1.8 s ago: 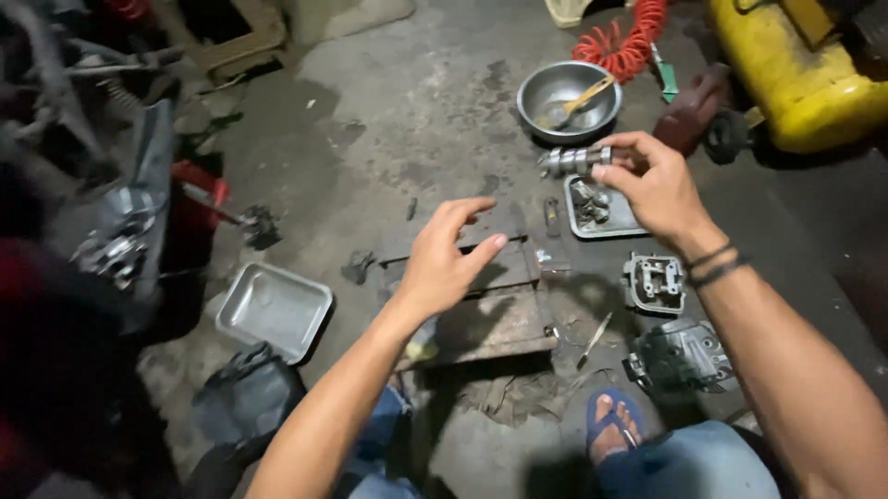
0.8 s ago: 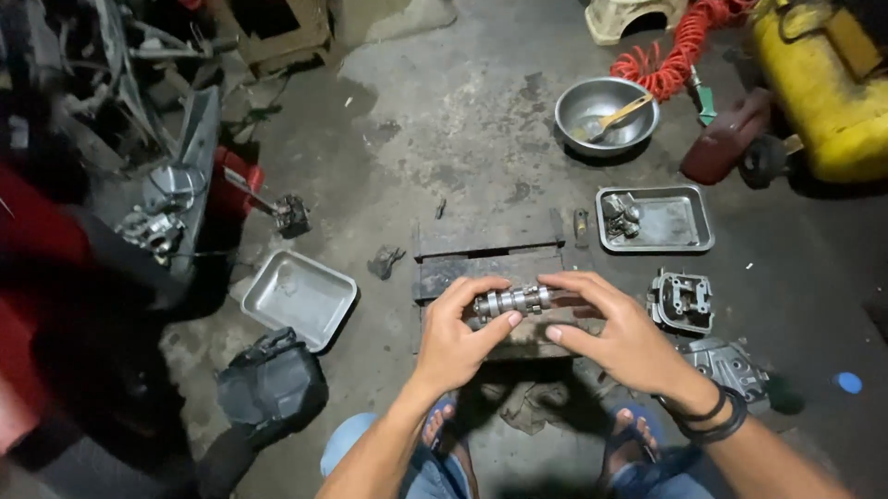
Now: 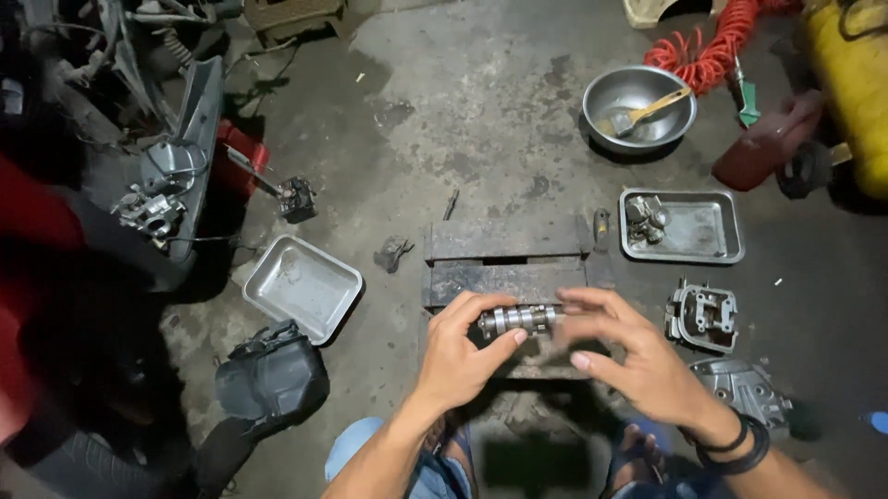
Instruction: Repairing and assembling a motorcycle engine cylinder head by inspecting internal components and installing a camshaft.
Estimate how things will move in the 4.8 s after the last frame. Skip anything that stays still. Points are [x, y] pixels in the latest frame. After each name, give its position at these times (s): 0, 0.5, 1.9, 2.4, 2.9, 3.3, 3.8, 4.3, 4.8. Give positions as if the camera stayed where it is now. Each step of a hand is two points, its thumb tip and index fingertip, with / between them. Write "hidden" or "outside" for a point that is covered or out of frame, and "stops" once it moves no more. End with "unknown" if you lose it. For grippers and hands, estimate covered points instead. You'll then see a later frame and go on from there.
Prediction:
steel camshaft: [524, 319] [525, 319] [520, 368] [528, 369] [538, 377] [545, 392] [548, 395] [544, 401] [550, 405]
left hand: [517, 338]/[512, 304] [519, 336]/[516, 305] [531, 385]/[517, 346] [532, 393]/[520, 353] [545, 403]/[531, 356] [552, 423]/[539, 372] [548, 428]/[541, 385] [552, 430]/[539, 377] [557, 434]/[549, 392]
right hand: [578, 362]/[557, 344] [575, 353]/[565, 317] [577, 402]/[559, 358] [556, 392]/[554, 335] [561, 404]/[561, 355] [561, 414]/[561, 362] [560, 414]/[559, 370] [576, 415]/[575, 375] [572, 405]/[560, 369]

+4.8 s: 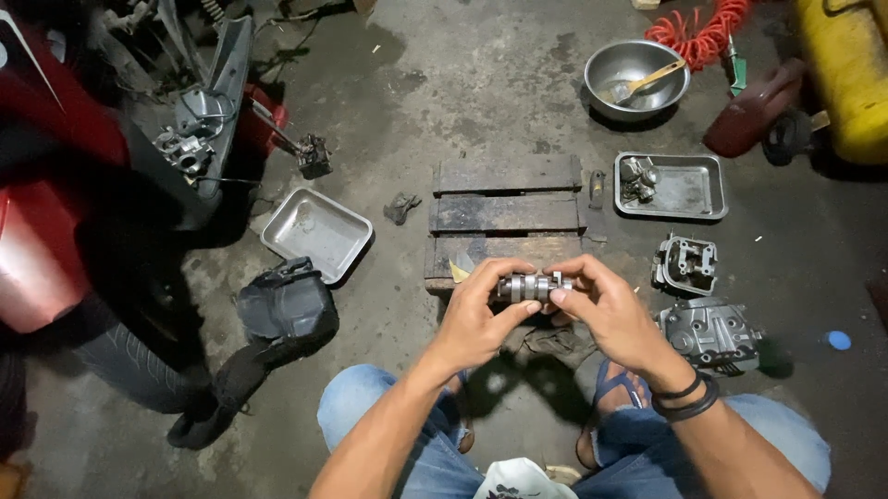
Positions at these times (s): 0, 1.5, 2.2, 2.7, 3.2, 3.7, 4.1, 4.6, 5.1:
steel camshaft: [534, 288] [513, 286] [515, 318] [521, 333] [510, 298] [507, 304] [508, 307] [511, 302] [508, 300]
left hand: [537, 304]/[532, 267] [514, 267]/[512, 280] [531, 304]/[517, 301] [531, 318]/[519, 312] [512, 280]/[508, 288] [507, 285]/[505, 290] [519, 294]/[506, 296] [518, 287]/[511, 291] [515, 281]/[510, 290]
right hand: [554, 293]/[546, 268] [527, 306]/[531, 276] [540, 297]/[533, 298] [541, 307]/[532, 306] [531, 314]/[526, 284] [537, 321]/[528, 284] [535, 303]/[517, 288] [539, 302]/[530, 285] [527, 322]/[528, 296]

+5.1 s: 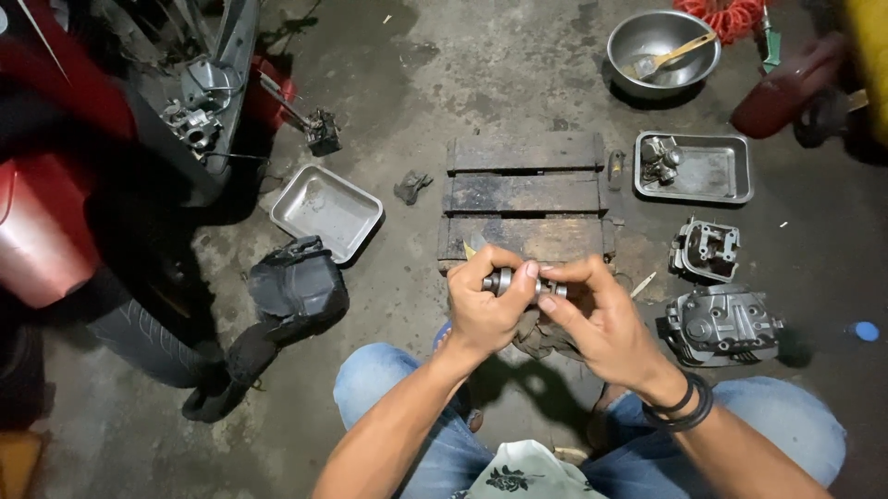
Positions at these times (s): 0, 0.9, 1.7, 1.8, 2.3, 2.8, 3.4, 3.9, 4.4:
steel camshaft: [526, 284] [531, 307] [536, 330] [539, 335] [539, 328] [549, 341] [549, 341] [546, 337] [544, 274]
left hand: [534, 265]/[529, 274] [548, 289]/[537, 290] [555, 320]/[545, 319] [558, 328]/[549, 327] [553, 322]/[543, 321] [565, 345]/[557, 334] [570, 330]/[553, 329] [571, 326]/[550, 327] [531, 247]/[533, 269]
right hand: [544, 307]/[546, 281] [558, 279]/[546, 276] [564, 328]/[541, 362] [569, 338]/[541, 372] [562, 340]/[553, 341] [575, 356]/[582, 361] [573, 356]/[568, 355] [562, 355]/[560, 348] [561, 306]/[562, 260]

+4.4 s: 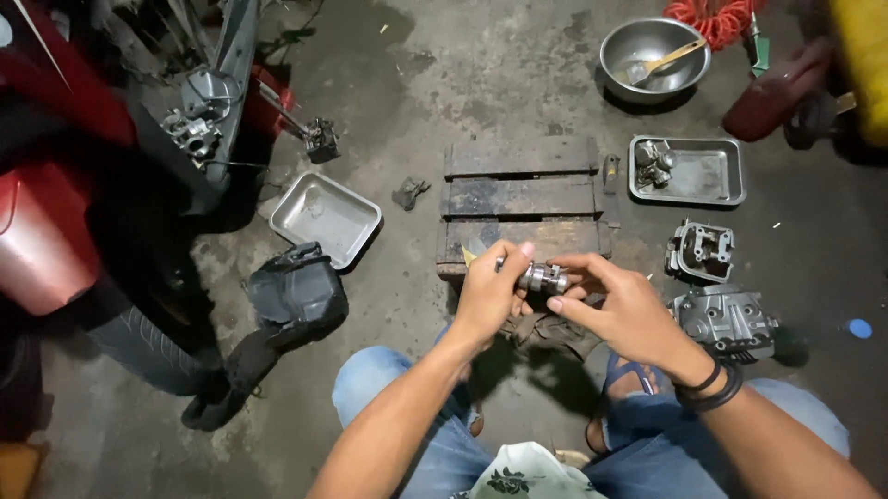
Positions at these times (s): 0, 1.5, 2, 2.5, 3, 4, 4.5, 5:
steel camshaft: [538, 277] [565, 268] [560, 268] [558, 274] [566, 278] [583, 263] [588, 260] [579, 278]
left hand: [525, 251]/[527, 272] [539, 273]/[535, 242] [535, 269]/[544, 247] [539, 291]/[546, 247] [547, 300]/[553, 255] [544, 289]/[523, 299] [547, 287]/[544, 283] [561, 296]/[558, 254]
right hand: [555, 309]/[556, 263] [584, 268]/[580, 252] [576, 275]/[577, 255] [578, 287]/[583, 260] [577, 287]/[587, 266] [594, 270]/[607, 252] [599, 267]/[611, 246] [583, 288]/[596, 268]

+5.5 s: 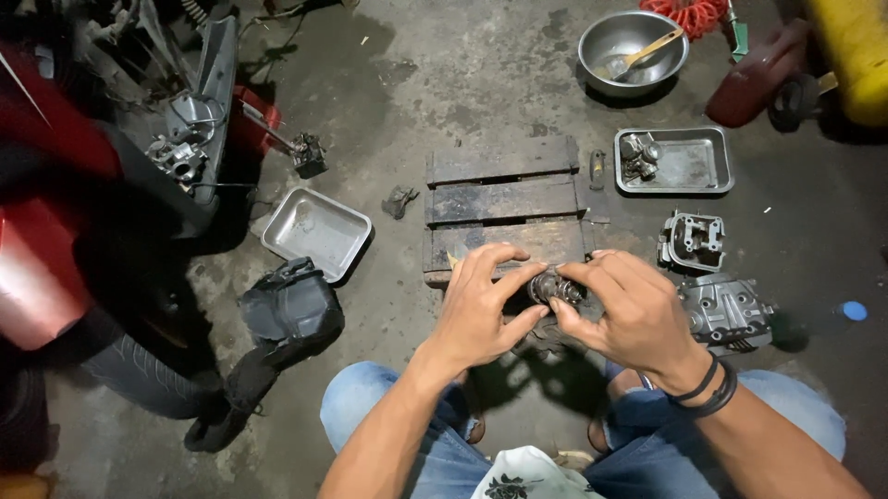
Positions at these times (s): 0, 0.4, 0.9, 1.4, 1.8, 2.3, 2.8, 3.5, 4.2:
steel camshaft: [555, 288] [556, 288] [546, 287] [549, 292] [548, 281] [539, 283] [541, 285] [535, 280] [522, 280]
left hand: [544, 310]/[543, 268] [541, 313]/[540, 267] [543, 306]/[528, 269] [535, 304]/[536, 269] [535, 303]/[519, 261] [528, 293]/[523, 270] [518, 301]/[518, 266] [547, 299]/[529, 256] [540, 299]/[525, 268]
right hand: [554, 297]/[563, 270] [558, 294]/[567, 267] [573, 279]/[567, 263] [573, 266]/[559, 282] stops

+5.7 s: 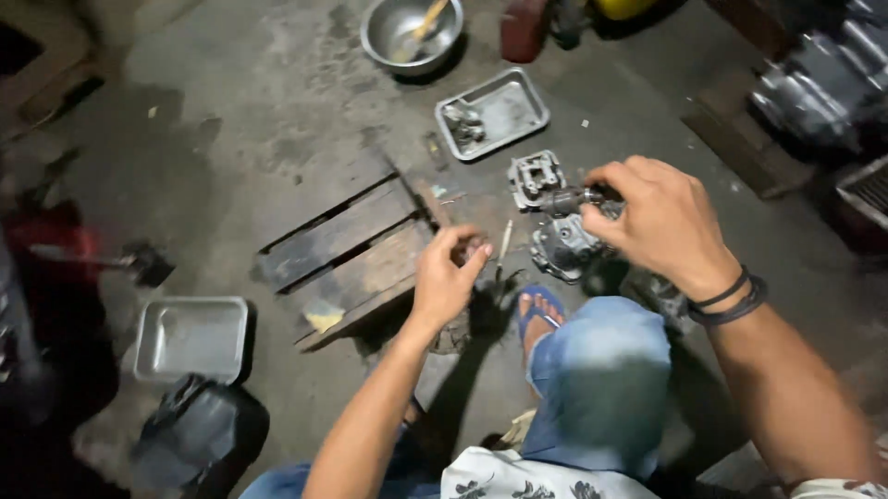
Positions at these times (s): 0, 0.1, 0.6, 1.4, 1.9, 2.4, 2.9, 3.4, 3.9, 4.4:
steel camshaft: [580, 198] [618, 210] [683, 274] [500, 128] [492, 133] [493, 131] [478, 107] stops
left hand: [490, 252]/[480, 237] [503, 264]/[495, 263] [546, 303]/[536, 310] [434, 173]/[425, 161] [432, 149]/[424, 131] [435, 156]/[432, 150] [434, 141]/[425, 121] [441, 140]/[425, 115] [437, 139]/[427, 124] [424, 145]/[419, 146]
right hand: [582, 207]/[592, 185] [618, 218]/[633, 198] [671, 280]/[694, 280] [501, 132]/[507, 121] [501, 141]/[504, 134] [493, 138]/[503, 131] [455, 158]/[449, 158] [460, 178]/[437, 185] [462, 175]/[439, 196] [446, 197]/[446, 195]

